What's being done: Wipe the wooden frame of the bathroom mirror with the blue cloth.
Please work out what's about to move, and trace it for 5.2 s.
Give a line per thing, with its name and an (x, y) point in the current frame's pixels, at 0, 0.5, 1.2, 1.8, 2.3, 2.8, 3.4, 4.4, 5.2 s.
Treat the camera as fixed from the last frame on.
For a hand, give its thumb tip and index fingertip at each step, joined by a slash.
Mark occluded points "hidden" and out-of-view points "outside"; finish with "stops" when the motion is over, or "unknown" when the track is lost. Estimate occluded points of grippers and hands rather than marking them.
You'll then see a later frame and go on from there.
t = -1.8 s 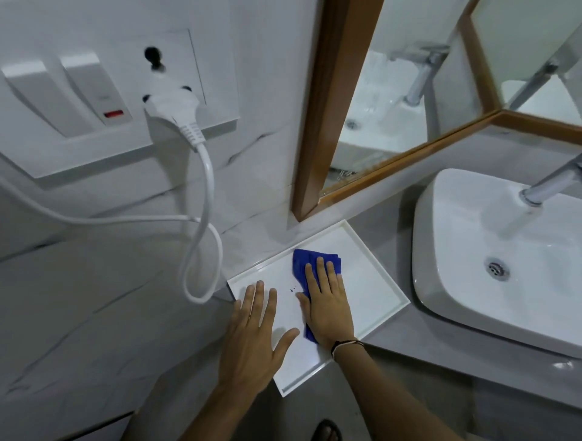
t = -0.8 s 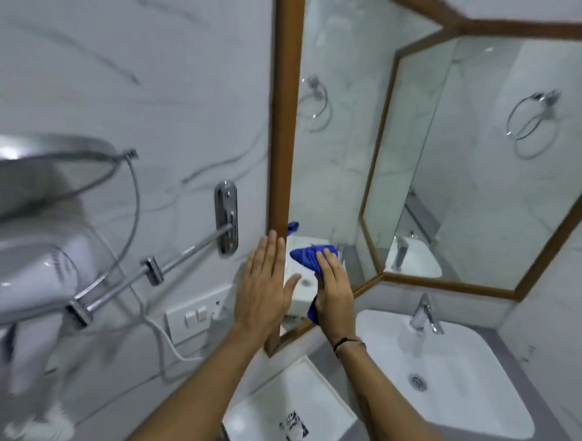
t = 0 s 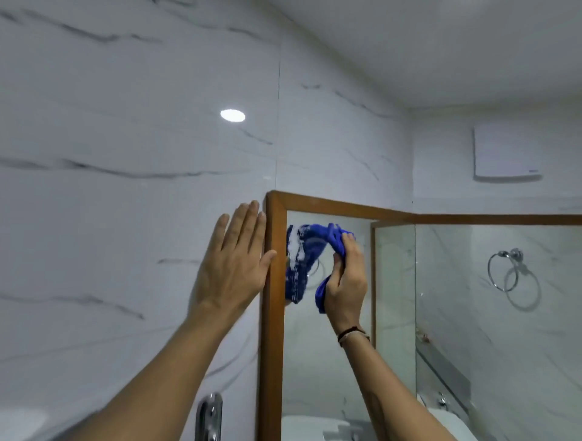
blue cloth: (333, 247) (344, 227) (294, 286) (295, 253) (295, 223) (297, 218) (295, 219) (354, 225) (295, 252)
left hand: (271, 250)/(254, 209) (274, 251)/(262, 210) (271, 250)/(261, 211) (270, 249)/(261, 212) (270, 250)/(260, 213) (270, 249)/(258, 212) (271, 250)/(260, 214) (271, 254)/(263, 218) (271, 259)/(260, 222)
right hand: (336, 260)/(343, 240) (337, 230)/(349, 217) (289, 313)/(294, 283) (290, 283)/(298, 256) (290, 259)/(298, 232) (290, 245)/(298, 218) (290, 248)/(297, 223) (348, 236)/(358, 222) (290, 278)/(299, 249)

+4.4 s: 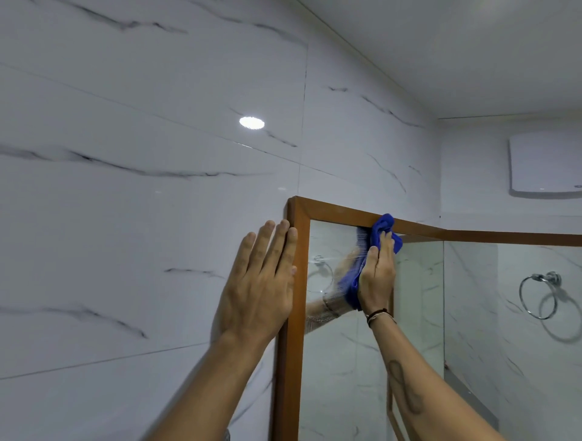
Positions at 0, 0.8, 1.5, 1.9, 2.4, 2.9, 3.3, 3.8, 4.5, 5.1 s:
blue cloth: (381, 236) (317, 263) (319, 281) (320, 243) (310, 429) (316, 386) (318, 300) (315, 383) (321, 350) (312, 431)
left hand: (292, 265)/(284, 223) (292, 270)/(281, 228) (293, 273)/(284, 233) (293, 277)/(284, 238) (286, 343)/(272, 304) (285, 356)/(268, 319) (286, 357)/(267, 321) (289, 360)/(269, 323) (286, 361)/(266, 325) (286, 408)/(265, 373)
right hand: (374, 249)/(385, 234) (312, 293)/(322, 260) (309, 320)/(318, 287) (311, 272)/(321, 243) outside/(307, 422) (304, 433)/(316, 392) (310, 334)/(321, 303) (300, 418)/(309, 378) (308, 371)/(320, 335) outside/(307, 440)

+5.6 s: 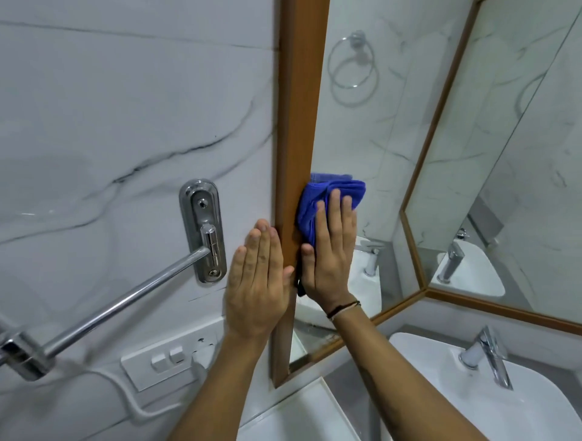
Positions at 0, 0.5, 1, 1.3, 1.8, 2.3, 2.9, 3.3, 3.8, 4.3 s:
blue cloth: (326, 200) (316, 254) (306, 304) (324, 184) (303, 331) (314, 334) (316, 343) (331, 337) (336, 337) (336, 334)
left hand: (286, 262)/(263, 226) (284, 263)/(262, 229) (283, 264)/(263, 232) (283, 265)/(263, 232) (285, 270)/(263, 239) (289, 331)/(264, 304) (285, 343)/(266, 318) stops
right hand: (308, 234)/(325, 197) (301, 271)/(315, 238) (295, 329)/(304, 301) (311, 218)/(326, 183) (294, 355)/(306, 328) (297, 345)/(320, 332) (319, 338)/(338, 331) (337, 334)/(352, 328) (344, 329)/(360, 325) (343, 329)/(357, 325)

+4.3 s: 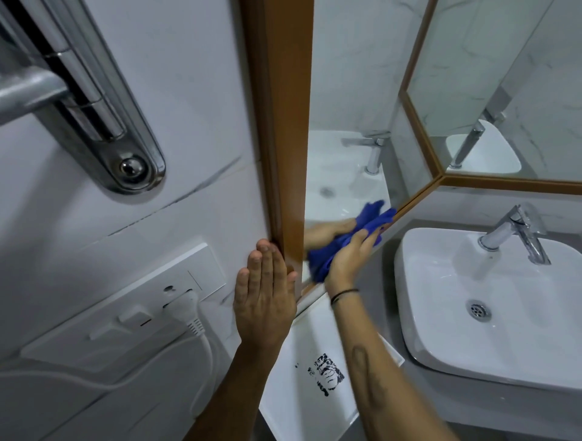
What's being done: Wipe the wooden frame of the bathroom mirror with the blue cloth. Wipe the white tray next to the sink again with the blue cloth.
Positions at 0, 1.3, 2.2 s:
blue cloth: (351, 243) (316, 267) (313, 357)
left hand: (294, 269)/(264, 243) (290, 294)/(260, 259) (302, 382)/(281, 370)
right hand: (360, 235)/(375, 228) (310, 305)/(324, 274) (304, 377)/(306, 345)

